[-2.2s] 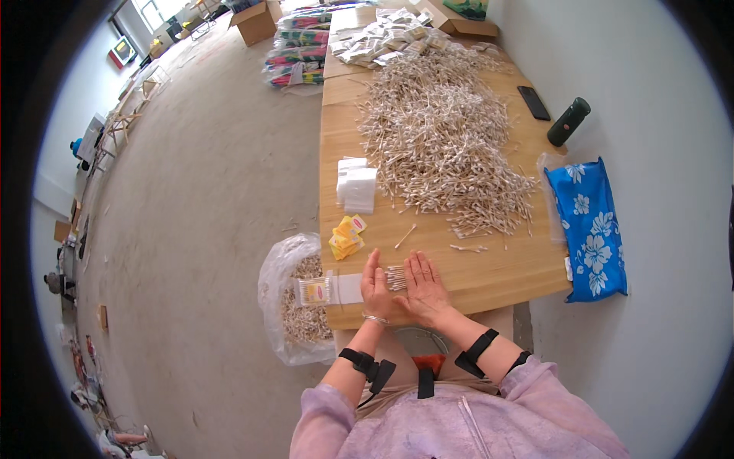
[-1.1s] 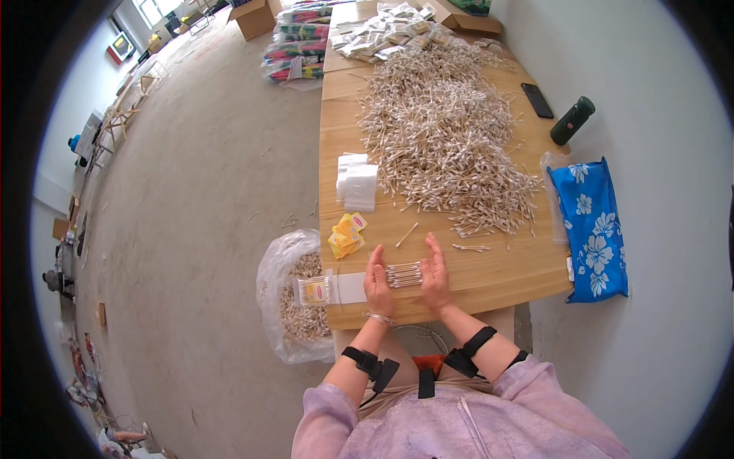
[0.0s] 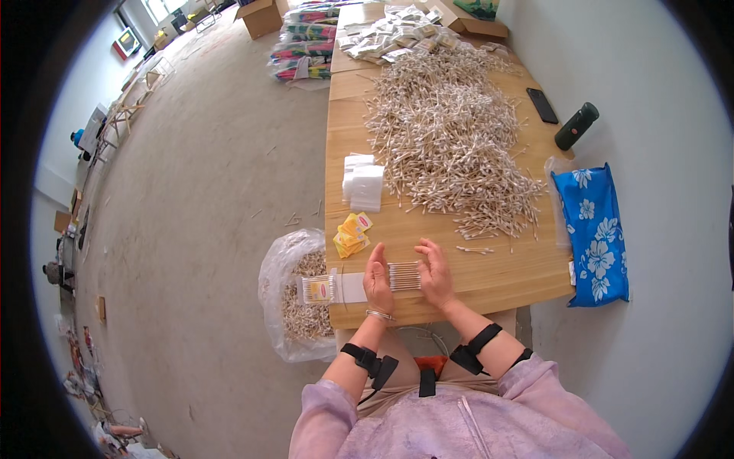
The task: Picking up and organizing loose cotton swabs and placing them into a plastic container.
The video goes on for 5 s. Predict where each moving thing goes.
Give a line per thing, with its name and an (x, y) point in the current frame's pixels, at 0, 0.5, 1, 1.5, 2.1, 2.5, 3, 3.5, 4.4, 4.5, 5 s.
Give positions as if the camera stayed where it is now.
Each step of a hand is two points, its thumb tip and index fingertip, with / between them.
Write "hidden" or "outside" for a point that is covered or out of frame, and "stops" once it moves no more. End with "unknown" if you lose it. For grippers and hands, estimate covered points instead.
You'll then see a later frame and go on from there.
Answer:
left hand: (372, 261)/(376, 246) (372, 260)/(377, 246) (374, 261)/(379, 260) (391, 265)/(393, 265) (310, 317)/(308, 317) (303, 313)/(295, 301) (374, 256)/(378, 241) (377, 262)/(383, 247) (373, 268)/(378, 252) stops
right hand: (419, 263)/(416, 250) (408, 265)/(408, 262) (409, 266)/(409, 262) (407, 276)/(408, 274) (412, 262)/(410, 261) (412, 265)/(407, 257) (424, 260)/(421, 246) (414, 261)/(411, 246) (416, 286)/(427, 253) (424, 276)/(432, 245) (406, 295)/(418, 261)

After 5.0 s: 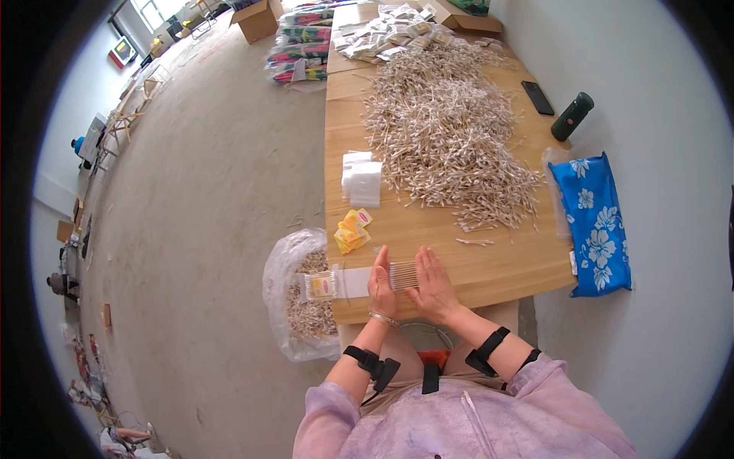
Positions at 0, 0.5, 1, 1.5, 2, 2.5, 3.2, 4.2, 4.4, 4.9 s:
left hand: (376, 265)/(382, 249) (396, 276)/(387, 257) (417, 313)/(405, 284) (420, 315)/(407, 284) unknown
right hand: (409, 288)/(420, 254) (397, 305)/(414, 260) (404, 302)/(415, 258) (404, 301)/(416, 258) (403, 302)/(416, 258) (402, 301)/(416, 258) (404, 301)/(415, 258) (409, 298)/(416, 258) stops

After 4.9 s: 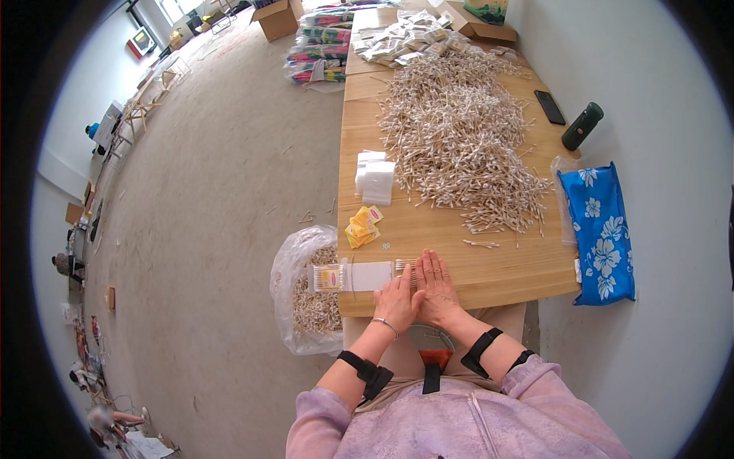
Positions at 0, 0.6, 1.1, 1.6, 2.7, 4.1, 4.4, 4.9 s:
bunch of cotton swabs: (411, 271) (411, 271) (411, 274) (406, 276) (377, 277) (359, 278) (356, 281) (350, 279)
left hand: (422, 294)/(406, 266) (410, 293)/(406, 262) (405, 288)/(401, 261) (393, 273)/(385, 256) (361, 265)/(363, 251) (336, 269)/(330, 253) (323, 266)/(327, 265) (325, 265)/(331, 273)
right hand: (413, 294)/(422, 258) (410, 297)/(422, 258) (407, 301)/(420, 260) (401, 306)/(419, 262) (376, 299)/(390, 261) (364, 302)/(378, 263) (355, 303)/(370, 265) (347, 305)/(362, 266)

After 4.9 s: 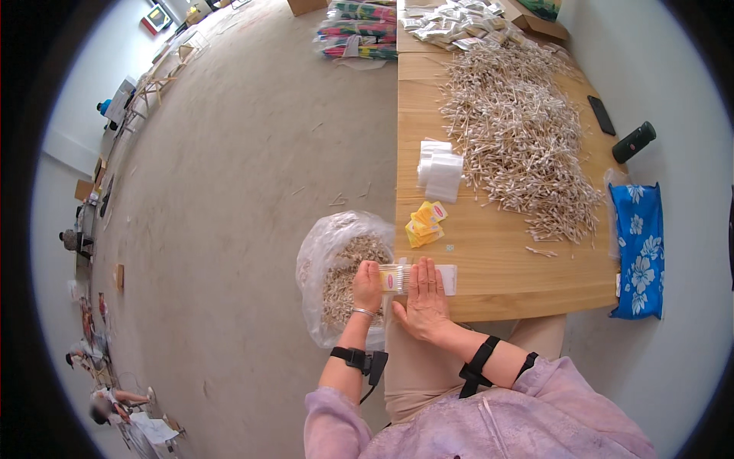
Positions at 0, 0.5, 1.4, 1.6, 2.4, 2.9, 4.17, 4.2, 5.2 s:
bunch of cotton swabs: hidden hidden hidden hidden (496, 248) (487, 264) (475, 269) (475, 269) (481, 269)
single cotton swab: hidden hidden hidden hidden hidden hidden (439, 249) (423, 250) hidden
left hand: (374, 261)/(378, 269) (372, 259)/(375, 265) (372, 261)/(384, 259) (366, 259)/(357, 251) (475, 269)/(477, 258) (464, 274)/(467, 270) (424, 255)/(425, 251) (409, 257)/(409, 253) (465, 273)/(468, 268)
right hand: (396, 306)/(417, 265) (402, 292)/(422, 256) (400, 278)/(402, 249) (491, 259)/(505, 236) (538, 234)/(547, 220) (516, 236)/(520, 224) (513, 261)/(515, 251) (515, 262)/(517, 251) (527, 269)/(532, 255)

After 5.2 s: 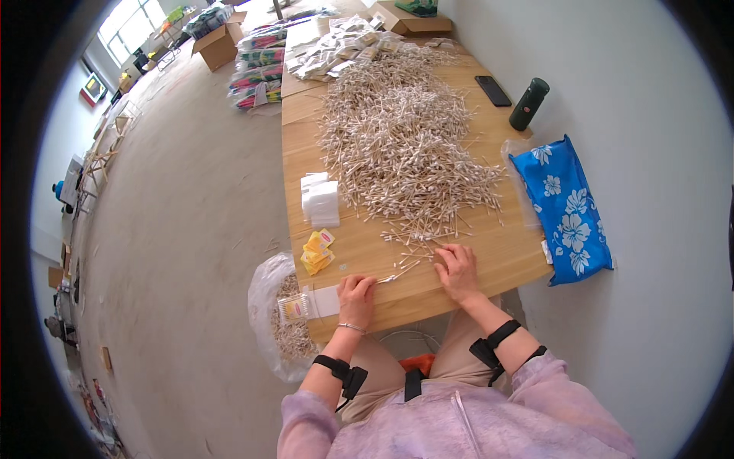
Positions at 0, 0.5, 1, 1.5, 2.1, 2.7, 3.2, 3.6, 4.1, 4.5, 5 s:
left hand: (373, 286)/(374, 281) (377, 293)/(379, 289) (369, 275)/(366, 264) (371, 268)/(369, 260) (373, 268)/(373, 263) (391, 281)/(389, 269) (378, 290)/(370, 265) (370, 288)/(365, 265) (363, 288)/(355, 265) (364, 280)/(356, 259) (360, 269)/(354, 252)
right hand: (437, 267)/(437, 252) (418, 257)/(420, 246) (409, 271)/(409, 257) (434, 242)/(433, 237) (399, 262)/(399, 255) (411, 255)/(410, 252) (389, 300)/(394, 263) (391, 312)/(393, 275) (393, 293)/(401, 254) (381, 293)/(387, 257) (396, 275)/(395, 251)

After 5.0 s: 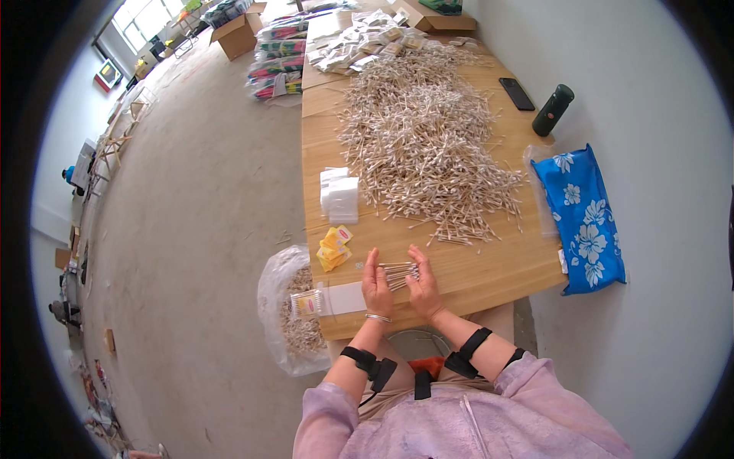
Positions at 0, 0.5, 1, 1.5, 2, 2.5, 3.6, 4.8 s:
few cotton swabs: hidden hidden hidden (435, 243) (430, 252) (441, 272) (404, 291) hidden
left hand: (374, 268)/(369, 251) (380, 268)/(377, 252) (405, 290)/(400, 269) (405, 291)/(398, 268) (404, 291)/(396, 267) (405, 291)/(395, 265) (399, 301)/(381, 269) (377, 281)/(370, 263)
right hand: (411, 276)/(411, 252) (402, 280)/(396, 261) (433, 239)/(440, 230) (443, 253)/(445, 241) (439, 251)/(440, 245) (451, 268)/(453, 264) (415, 296)/(415, 283) (404, 274)/(407, 251)

